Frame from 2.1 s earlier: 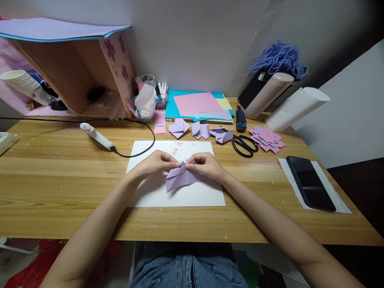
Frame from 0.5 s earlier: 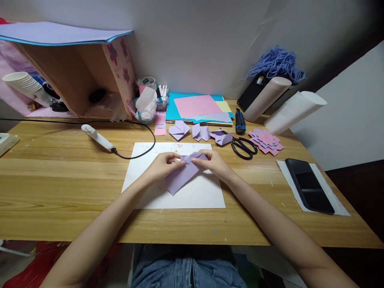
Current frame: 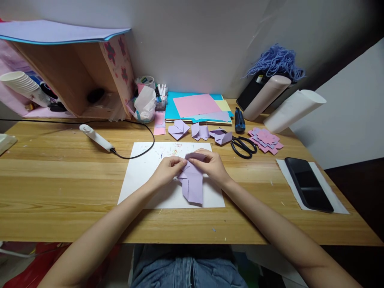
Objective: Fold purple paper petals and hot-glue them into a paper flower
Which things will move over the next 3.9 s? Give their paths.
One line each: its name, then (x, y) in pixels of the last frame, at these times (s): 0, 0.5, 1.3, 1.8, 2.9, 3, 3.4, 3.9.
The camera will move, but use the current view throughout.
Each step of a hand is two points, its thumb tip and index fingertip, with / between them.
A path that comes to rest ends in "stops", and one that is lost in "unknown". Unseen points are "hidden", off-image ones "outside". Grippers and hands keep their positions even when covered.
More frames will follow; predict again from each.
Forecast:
folded purple paper petal: (192, 181) (188, 178) (183, 174) (183, 178) (182, 178) (182, 179) (185, 180) (179, 162)
left hand: (190, 161)/(185, 171) (189, 160)/(188, 163) (188, 161)/(186, 158) (189, 163)/(189, 159) (189, 164)/(188, 155) (191, 167)/(187, 154) (192, 166)/(189, 161) (175, 147)/(169, 153)
right hand: (192, 160)/(188, 158) (196, 163)/(183, 158) (190, 163)/(192, 165) (190, 161)/(192, 166) (190, 162)/(203, 172) (191, 162)/(202, 171) (191, 167)/(202, 175) (184, 175)/(188, 171)

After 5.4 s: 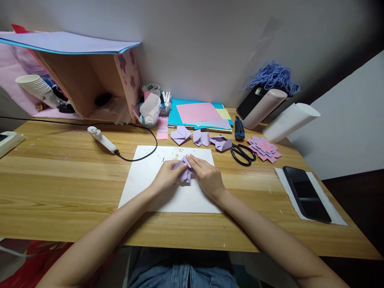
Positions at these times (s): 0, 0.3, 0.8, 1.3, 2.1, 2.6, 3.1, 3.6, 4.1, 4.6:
folded purple paper petal: (185, 170) (184, 171) (186, 168) (187, 173) (187, 178) (186, 173) (187, 173) (186, 169) (182, 172) (109, 170)
left hand: (190, 164)/(185, 173) (188, 162)/(185, 172) (188, 162)/(185, 172) (189, 166)/(183, 173) (191, 170)/(183, 176) (189, 167)/(183, 173) (191, 170)/(190, 165) (183, 162)/(187, 152) (182, 158)/(179, 159) (96, 164)/(99, 165)
right hand: (196, 167)/(185, 157) (193, 169)/(184, 158) (191, 168)/(194, 172) (192, 166)/(195, 170) (193, 164)/(199, 174) (190, 173)/(192, 177) (188, 176)/(189, 177) (194, 162)/(194, 170) (197, 158)/(187, 165) (148, 155)/(149, 151)

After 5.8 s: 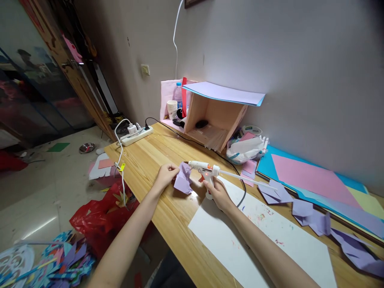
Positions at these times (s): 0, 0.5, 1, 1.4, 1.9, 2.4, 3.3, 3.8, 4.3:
white hot glue gun: (207, 171) (207, 172) (206, 172) (206, 172) (207, 172) (207, 172) (207, 171) (213, 166) (202, 154)
left hand: (179, 171)/(179, 172) (181, 172)/(180, 173) (180, 172)/(180, 173) (180, 171)/(178, 172) (181, 172)/(180, 173) (181, 171)/(180, 172) (179, 168)/(176, 169) (178, 164)/(175, 166) (183, 168)/(179, 166)
right hand: (204, 180)/(200, 181) (203, 180)/(200, 180) (203, 180)/(199, 177) (203, 180)/(199, 178) (203, 180)/(199, 179) (204, 179)/(200, 176) (204, 178)/(201, 179) (210, 174)/(206, 173) (200, 163)/(201, 160)

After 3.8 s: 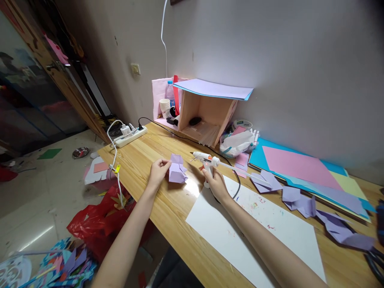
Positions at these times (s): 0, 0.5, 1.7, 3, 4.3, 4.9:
folded purple paper petal: (177, 170) (182, 171) (184, 175) (185, 180) (194, 188) (192, 188)
white hot glue gun: (207, 162) (197, 151) stops
left hand: (173, 162)/(170, 163) (178, 165)/(174, 164) (176, 161)/(174, 169) (184, 174)/(183, 174) (191, 189)/(194, 180) (190, 181)/(190, 180)
right hand: (204, 169)/(201, 169) (195, 159)/(195, 156) (194, 184)/(194, 178) (195, 185)/(193, 185) (197, 179)/(199, 181) (198, 177)/(198, 179)

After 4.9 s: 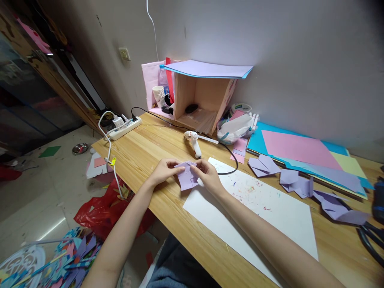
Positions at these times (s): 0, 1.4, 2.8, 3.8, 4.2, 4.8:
folded purple paper petal: (188, 176) (165, 152) stops
white hot glue gun: (193, 142) (192, 159) stops
left hand: (185, 170)/(185, 169) (160, 150)/(157, 153) stops

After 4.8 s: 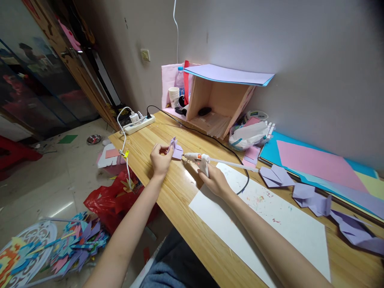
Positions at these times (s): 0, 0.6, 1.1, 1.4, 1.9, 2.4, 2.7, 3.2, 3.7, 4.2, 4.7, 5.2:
folded purple paper petal: (176, 150) (176, 149) (175, 148) (169, 143) (184, 149) (189, 152) (192, 157) (195, 161) (196, 164) stops
white hot glue gun: (200, 160) (199, 161) (198, 163) (208, 155) (205, 140) stops
left hand: (172, 146)/(169, 150) (171, 146)/(169, 149) (170, 146)/(168, 149) (163, 144)/(161, 147) (181, 151)/(179, 152) (184, 154)/(182, 155) (188, 157)/(186, 159) (190, 160)/(188, 163) (192, 163)/(188, 164) (193, 164)/(188, 165) stops
right hand: (201, 172)/(196, 167) (200, 173)/(196, 169) (200, 173)/(196, 171) (205, 166)/(204, 165) (204, 147)/(204, 145) (213, 152)/(213, 148) (203, 161)/(202, 163) (199, 166)/(203, 170) (198, 166)/(199, 167) (199, 166)/(197, 167) (198, 169)/(197, 171) (197, 169)/(195, 169)

